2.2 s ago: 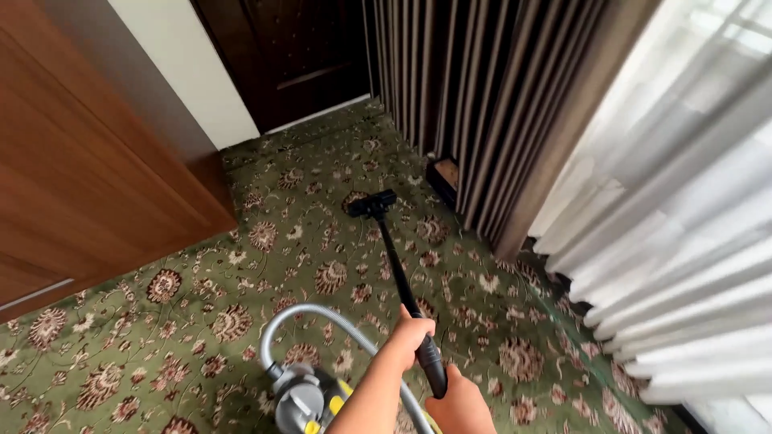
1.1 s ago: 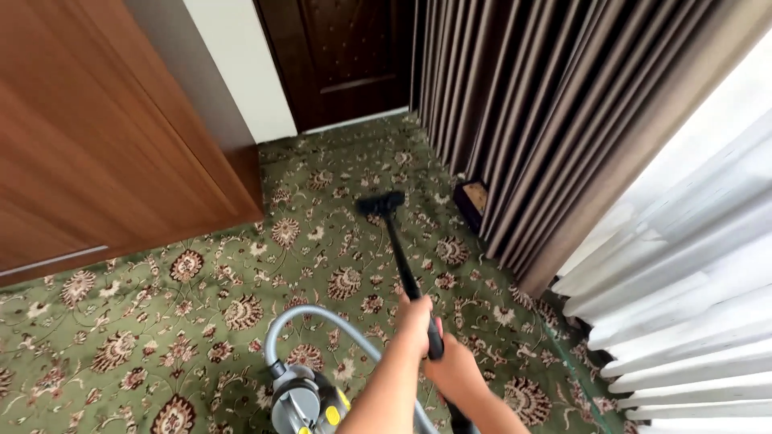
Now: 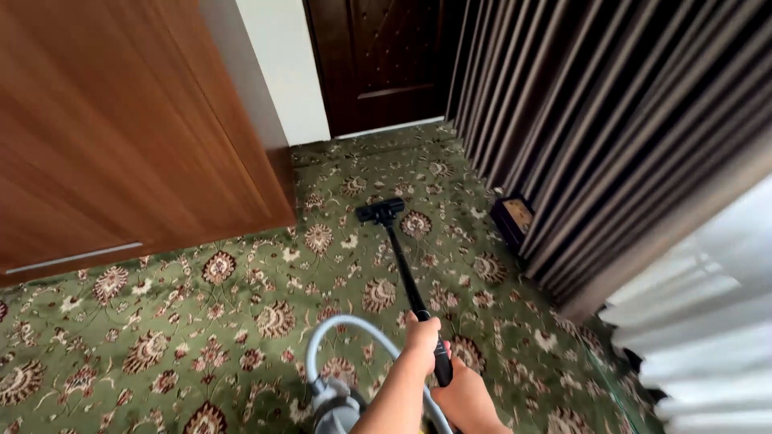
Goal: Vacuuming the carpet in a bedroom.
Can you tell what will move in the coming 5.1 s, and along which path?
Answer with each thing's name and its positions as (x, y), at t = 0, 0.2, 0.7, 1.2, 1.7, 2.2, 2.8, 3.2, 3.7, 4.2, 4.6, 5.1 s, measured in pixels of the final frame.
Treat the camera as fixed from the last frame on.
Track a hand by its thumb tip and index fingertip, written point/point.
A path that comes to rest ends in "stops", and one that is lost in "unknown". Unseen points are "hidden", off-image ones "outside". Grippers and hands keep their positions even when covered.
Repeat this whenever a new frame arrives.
black vacuum wand with floor head and grey hose: (410, 287) (409, 241) (405, 207) (396, 281) (383, 358) (368, 303) (373, 223) (374, 248) (352, 357) (363, 403) outside outside
left hand: (438, 323)/(419, 311) (434, 273)/(424, 270) (428, 234)/(419, 234) (424, 294)/(417, 295) (420, 364)/(406, 356) (407, 322)/(395, 317) (399, 243)/(389, 246) (398, 268)/(388, 270) (385, 373)/(375, 368) (409, 411)/(395, 403) outside outside
right hand: (439, 389)/(447, 371) (438, 321)/(444, 310) (435, 272)/(439, 263) (433, 369)/(436, 353) outside (406, 398)/(411, 385) (411, 278)/(412, 271) (410, 318)/(411, 300) outside outside outside outside

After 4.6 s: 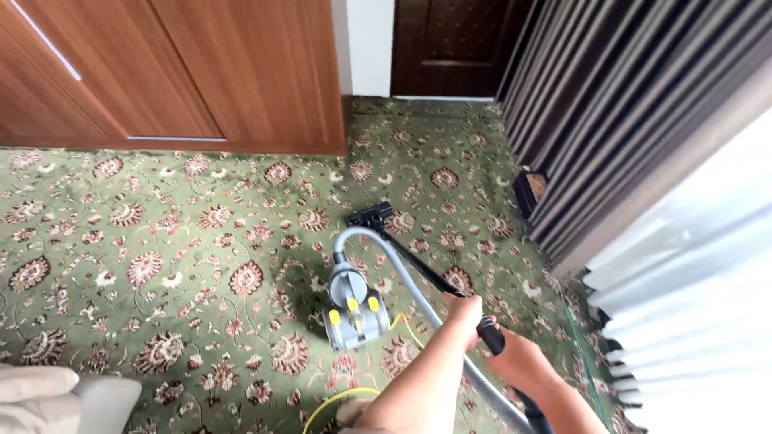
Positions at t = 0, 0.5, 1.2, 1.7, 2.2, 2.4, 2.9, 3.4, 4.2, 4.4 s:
black vacuum wand with floor head and grey hose: (432, 277) (504, 334) (421, 280) (429, 216) (450, 237) (469, 270) (513, 360) (492, 343) (460, 215) (452, 189)
left hand: (479, 301)/(449, 297) (564, 369)/(512, 348) (445, 315)/(425, 295) (448, 245)/(427, 237) (477, 273)/(455, 261) (504, 311)/(470, 296) (569, 430)/(521, 391) (512, 384)/(496, 364) (472, 238)/(463, 235) (465, 213)/(457, 211)
right hand: (493, 363)/(497, 354) outside (431, 372)/(444, 355) (439, 281)/(447, 277) (474, 322)/(484, 315) (504, 367)/(514, 359) outside outside (462, 272)/(476, 266) (454, 241)/(466, 236)

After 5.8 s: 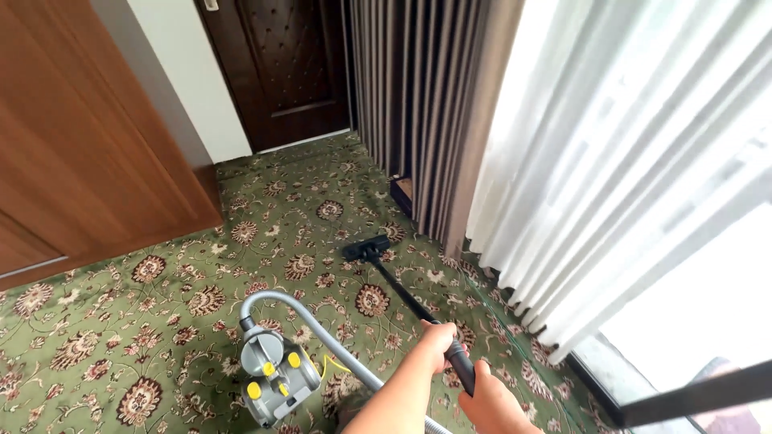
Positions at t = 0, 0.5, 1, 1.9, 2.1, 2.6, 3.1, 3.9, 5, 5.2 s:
black vacuum wand with floor head and grey hose: (415, 305) (401, 316) (373, 251) (355, 188) (372, 200) (428, 259) (451, 317) (363, 254) (369, 209) (390, 231)
left hand: (454, 331)/(429, 320) (425, 345)/(411, 333) (393, 278)/(383, 271) (372, 206)/(365, 205) (396, 222)/(385, 220) (463, 290)/(448, 283) (489, 355)/(461, 333) (380, 279)/(364, 268) (393, 233)/(382, 228) (417, 255)/(401, 249)
right hand: (464, 395)/(476, 379) (423, 412)/(436, 393) (388, 322)/(402, 310) (366, 232)/(377, 223) (394, 253)/(405, 242) (468, 338)/(480, 325) (493, 427)/(506, 408) (384, 336)/(397, 318) (392, 269)/(404, 258) (416, 294)/(429, 283)

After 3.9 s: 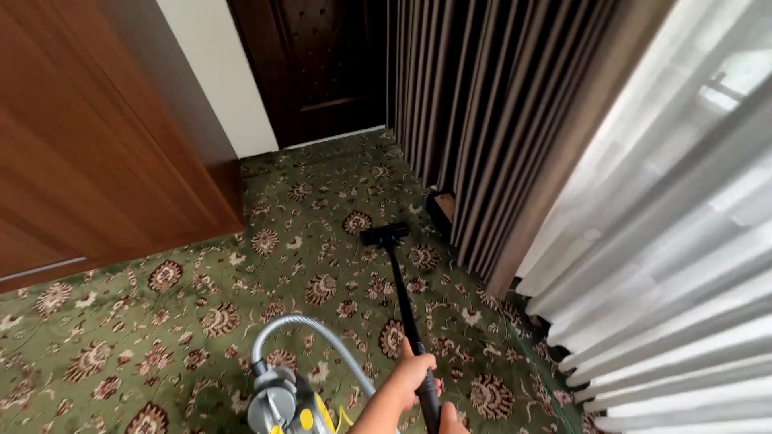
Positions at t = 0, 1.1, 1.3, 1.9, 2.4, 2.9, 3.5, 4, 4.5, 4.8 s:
black vacuum wand with floor head and grey hose: (408, 318) (419, 263) (445, 297) (524, 430) outside (355, 350) (333, 261) (358, 290) (416, 372) (411, 387)
left hand: (433, 366)/(409, 339) (447, 297)/(431, 284) (478, 332)/(454, 314) outside outside (383, 402)/(357, 376) (365, 284)/(344, 276) (398, 315)/(381, 306) (475, 420)/(435, 393) outside/(425, 404)
right hand: (429, 428)/(445, 403) (447, 352)/(462, 338) (479, 396)/(496, 381) outside outside outside (368, 334)/(381, 318) (410, 376)/(421, 354) outside outside

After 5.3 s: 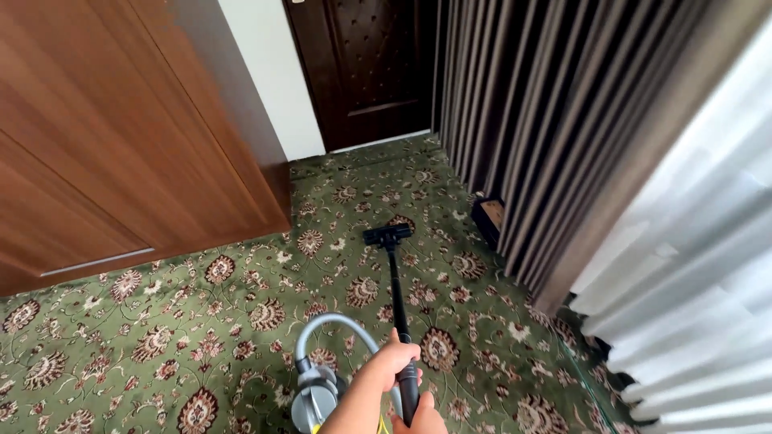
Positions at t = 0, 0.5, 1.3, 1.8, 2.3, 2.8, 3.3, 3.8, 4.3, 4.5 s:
black vacuum wand with floor head and grey hose: (399, 313) (385, 237) (397, 175) (414, 177) (431, 217) (487, 284) (502, 324) (462, 265) (432, 183) (429, 174)
left hand: (418, 357)/(399, 330) (405, 264)/(392, 252) (415, 190)/(397, 186) (438, 192)/(419, 188) (460, 240)/(447, 237) (535, 313)/(500, 302) (549, 369)/(513, 344) (493, 297)/(476, 284) (451, 209)/(443, 209) (447, 200)/(437, 196)
right hand: (397, 420)/(422, 403) (394, 315)/(413, 305) (412, 235)/(426, 227) (442, 232)/(454, 221) (461, 275)/(474, 267) (542, 375)/(560, 356) outside/(549, 408) (484, 356)/(500, 339) (442, 232)/(455, 229) (435, 216)/(446, 215)

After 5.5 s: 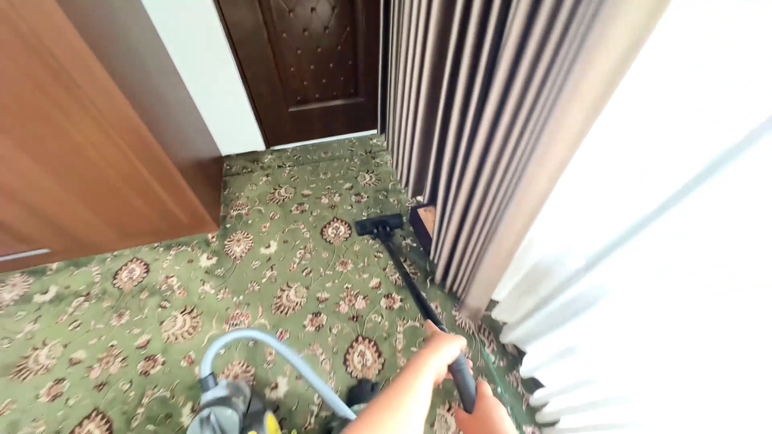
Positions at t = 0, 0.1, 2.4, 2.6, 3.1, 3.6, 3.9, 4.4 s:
black vacuum wand with floor head and grey hose: (422, 303) (429, 324) (286, 354) (258, 326) (226, 281) (286, 304) (315, 316) (274, 322)
left hand: (462, 348)/(425, 327) (472, 372)/(432, 346) (319, 379)/(295, 367) (287, 343)/(270, 334) (258, 292)/(239, 286) (329, 313)/(298, 310) (356, 340)/(315, 334) (306, 348)/(276, 335)
right hand: (462, 415)/(478, 397) outside/(487, 422) (356, 407)/(357, 386) (325, 399)/(330, 365) (287, 347)/(298, 319) (368, 370)/(376, 334) (385, 396)/(395, 358) (319, 405)/(335, 379)

